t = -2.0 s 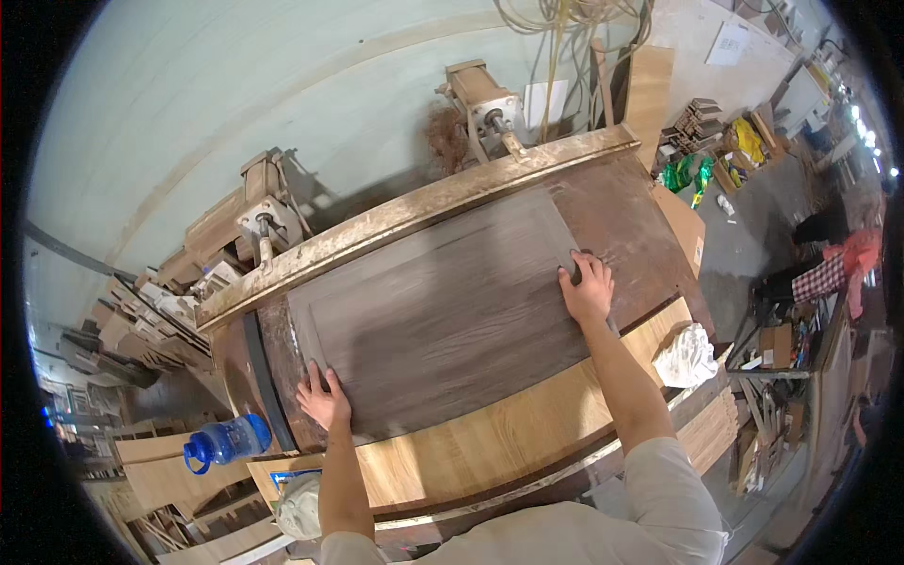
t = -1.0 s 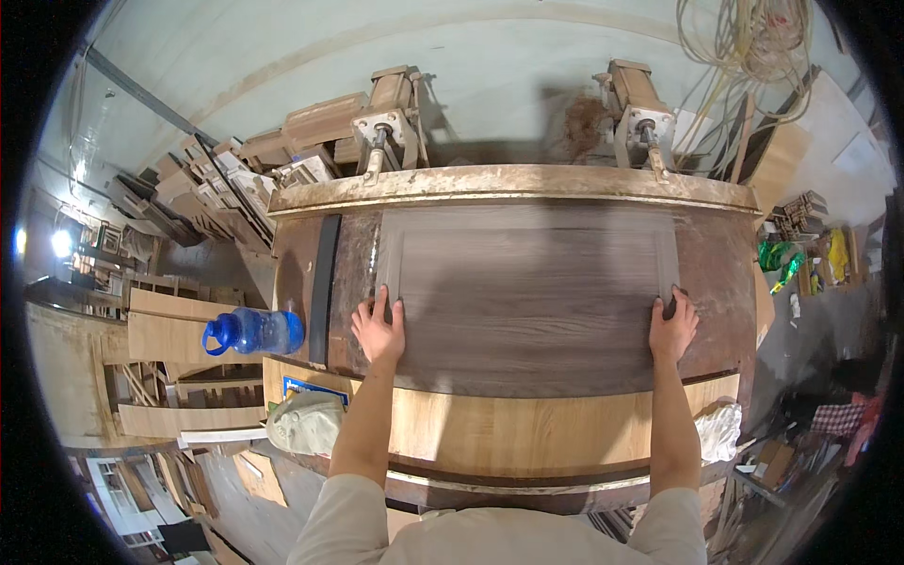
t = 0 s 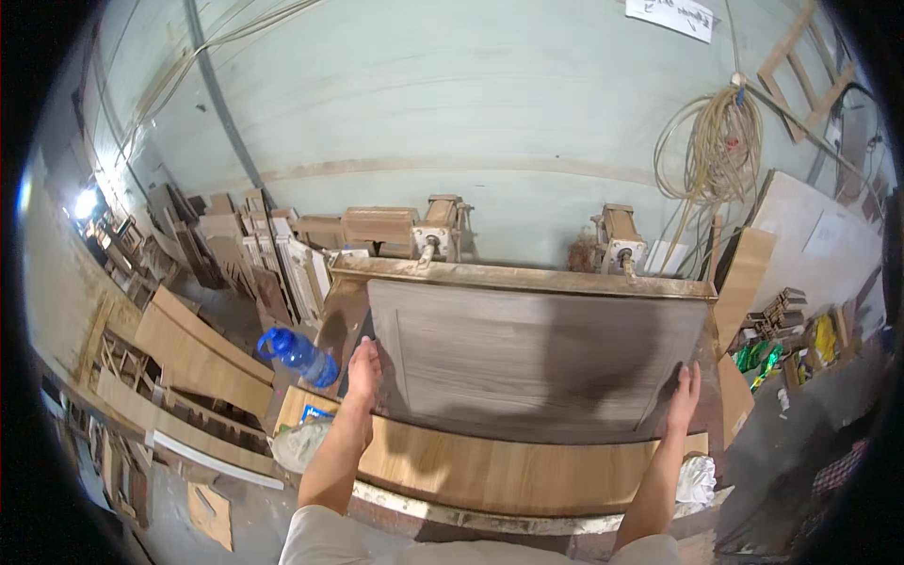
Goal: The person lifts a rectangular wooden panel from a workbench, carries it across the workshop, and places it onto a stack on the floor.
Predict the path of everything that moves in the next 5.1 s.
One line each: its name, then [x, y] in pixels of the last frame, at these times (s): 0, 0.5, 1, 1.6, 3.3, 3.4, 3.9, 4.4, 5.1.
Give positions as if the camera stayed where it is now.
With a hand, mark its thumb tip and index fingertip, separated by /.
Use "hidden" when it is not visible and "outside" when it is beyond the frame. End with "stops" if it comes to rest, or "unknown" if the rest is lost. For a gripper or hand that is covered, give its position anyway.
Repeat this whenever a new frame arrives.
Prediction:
gray-brown wooden door panel: [534, 362] [506, 502] [518, 514] [541, 532] outside outside stops
left hand: [366, 337]/[373, 352] [355, 491]/[365, 488] [375, 530]/[376, 526] [445, 425]/[432, 409] outside outside outside [510, 562]/[502, 557] outside
right hand: [682, 370]/[686, 360] [702, 546]/[695, 518] outside/[624, 558] outside/[537, 563] outside outside outside outside outside

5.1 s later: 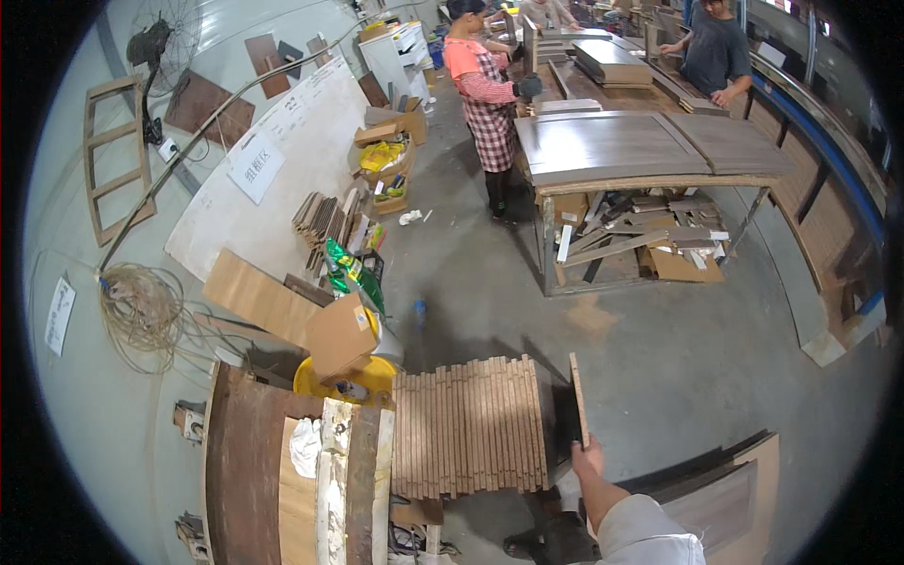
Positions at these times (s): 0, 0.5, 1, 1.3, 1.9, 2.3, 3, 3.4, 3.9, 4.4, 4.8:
gray-brown wooden door panel: [575, 403] [615, 406] [588, 368] [265, 479] [308, 546] [283, 524] [288, 526] [289, 528] [287, 529] [289, 529] [295, 526]
left hand: [460, 543]/[462, 546] [460, 558]/[463, 558] [378, 562]/[397, 545] outside outside outside outside stops
right hand: [578, 441]/[588, 436] [646, 457]/[654, 446] outside outside/[574, 536] [291, 486]/[291, 471] [273, 463]/[270, 445] [261, 466]/[256, 451] [264, 465]/[260, 452] [263, 467]/[259, 453] [264, 465]/[259, 451] [266, 462]/[259, 445]

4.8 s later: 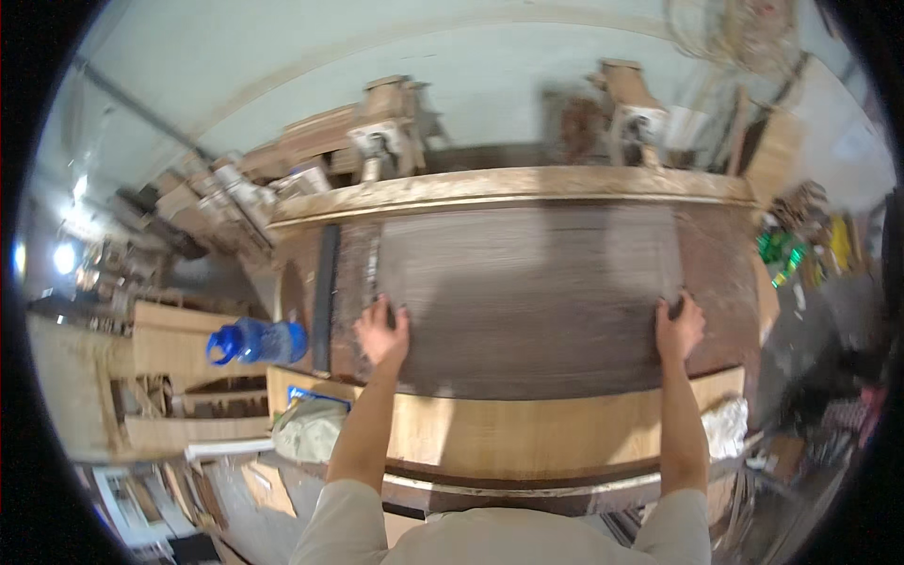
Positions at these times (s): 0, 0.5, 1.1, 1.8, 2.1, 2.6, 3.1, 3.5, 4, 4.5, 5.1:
gray-brown wooden door panel: [530, 299] [532, 283] [510, 476] [547, 469] [555, 477] [587, 548] outside outside outside stops
gray-brown wooden door panel: hidden hidden hidden hidden hidden hidden [647, 522] [647, 522] [647, 522] [647, 522] [664, 512]
left hand: [402, 312]/[382, 298] [384, 272]/[377, 275] [343, 469]/[357, 449] [375, 482]/[358, 474] [418, 393]/[399, 363] [577, 471]/[552, 461] outside outside outside [535, 520]/[535, 504] [460, 512]/[451, 510]
right hand: [664, 306]/[686, 292] [689, 274]/[691, 270] [743, 511]/[736, 468] [601, 517]/[598, 514] [546, 509]/[541, 500] [543, 559]/[542, 545] outside outside [467, 563]/[455, 557] outside [658, 531]/[657, 524]

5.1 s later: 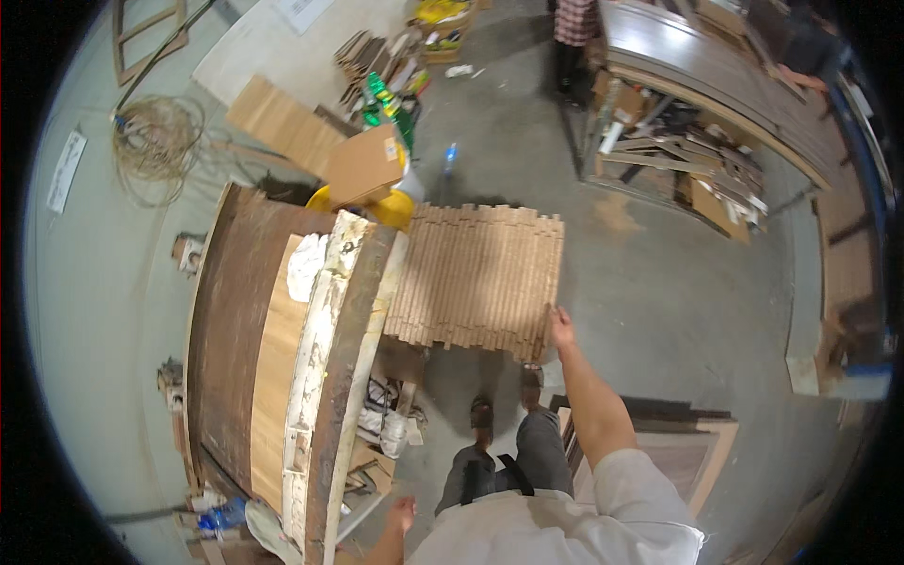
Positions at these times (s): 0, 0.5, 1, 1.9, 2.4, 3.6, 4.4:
gray-brown wooden door panel: [555, 290] [591, 299] [632, 277] [251, 384] [260, 376] [251, 370] [249, 371]
left hand: [410, 499]/[415, 504] [494, 554]/[498, 557] [420, 478]/[423, 474] [220, 501]/[224, 478] [247, 478]/[255, 478] [234, 440]/[227, 444] [231, 441]/[224, 444]
right hand: [550, 311]/[554, 306] [590, 309]/[600, 318] [648, 322]/[663, 314] [362, 305]/[370, 268] [267, 294]/[270, 282] [251, 292]/[249, 278] [253, 294]/[250, 280]

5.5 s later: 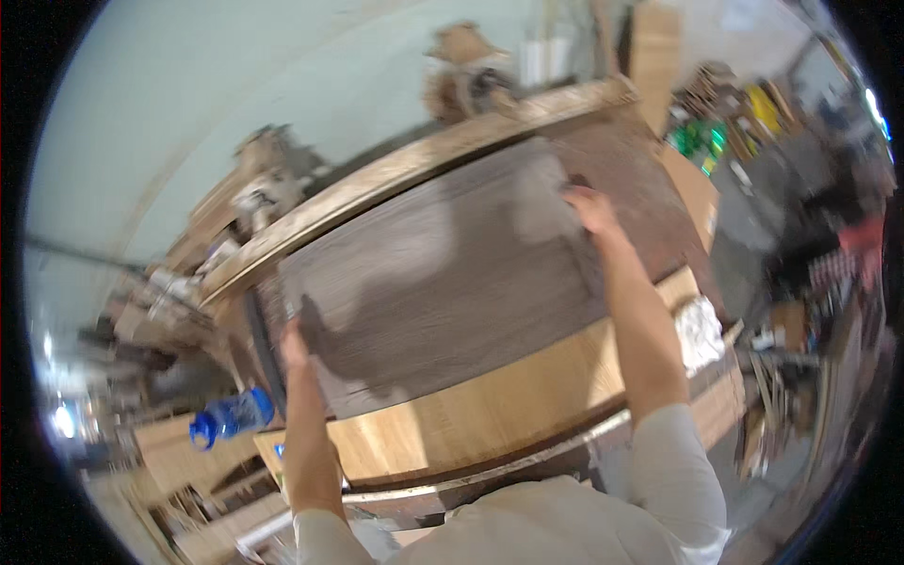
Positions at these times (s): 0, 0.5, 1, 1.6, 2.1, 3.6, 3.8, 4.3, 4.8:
gray-brown wooden door panel: [441, 280] [445, 393] [510, 431] [514, 426] [549, 477] [590, 563] [596, 560] stops
left hand: [294, 314]/[296, 315] [280, 460]/[288, 440] [400, 515]/[384, 495] [369, 474]/[350, 459] [461, 432]/[437, 416] [621, 539]/[623, 522] [608, 520]/[600, 504] [582, 453]/[558, 449] [563, 456]/[553, 451]
right hand: [567, 194]/[570, 191] [731, 312]/[708, 278] [686, 427]/[671, 410] [568, 475]/[562, 461] [560, 502]/[545, 487] [541, 552]/[529, 552] [532, 531]/[525, 526] [571, 551]/[566, 545] [594, 530]/[590, 526]

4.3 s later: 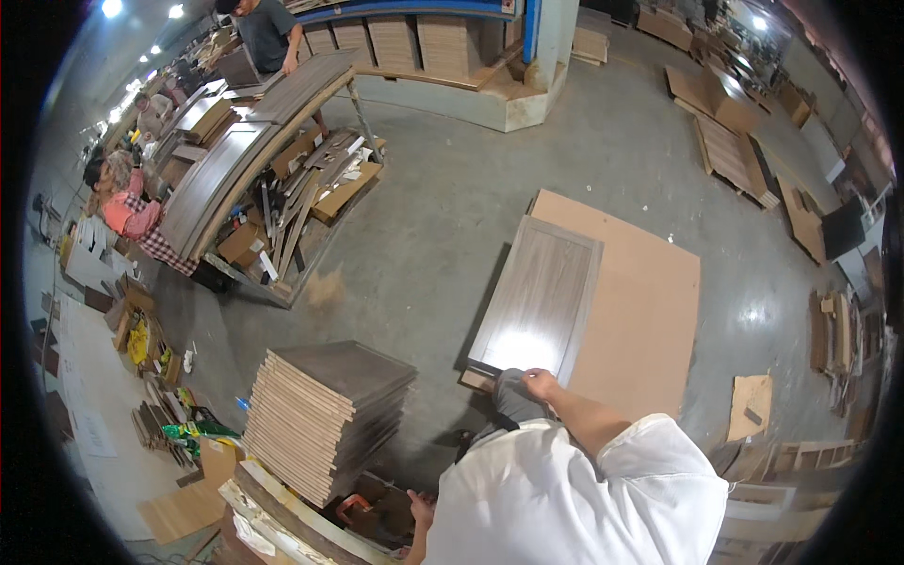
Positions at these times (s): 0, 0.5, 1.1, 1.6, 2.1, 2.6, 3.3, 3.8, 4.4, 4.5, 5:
gray-brown wooden door panel: [346, 371] [346, 371] [344, 374] [346, 363] [346, 316] [176, 362] outside outside stops
left hand: [409, 484]/[428, 491] [432, 480]/[439, 482] [455, 519]/[468, 514] [445, 518]/[456, 513] [454, 502]/[463, 498] [324, 544]/[323, 532] outside outside outside outside outside
right hand: [523, 377]/[524, 381] [478, 389]/[482, 387] [329, 385]/[338, 374] [327, 376]/[333, 370] [330, 314]/[336, 302] [237, 379]/[234, 353] [254, 538]/[242, 529] outside outside outside outside

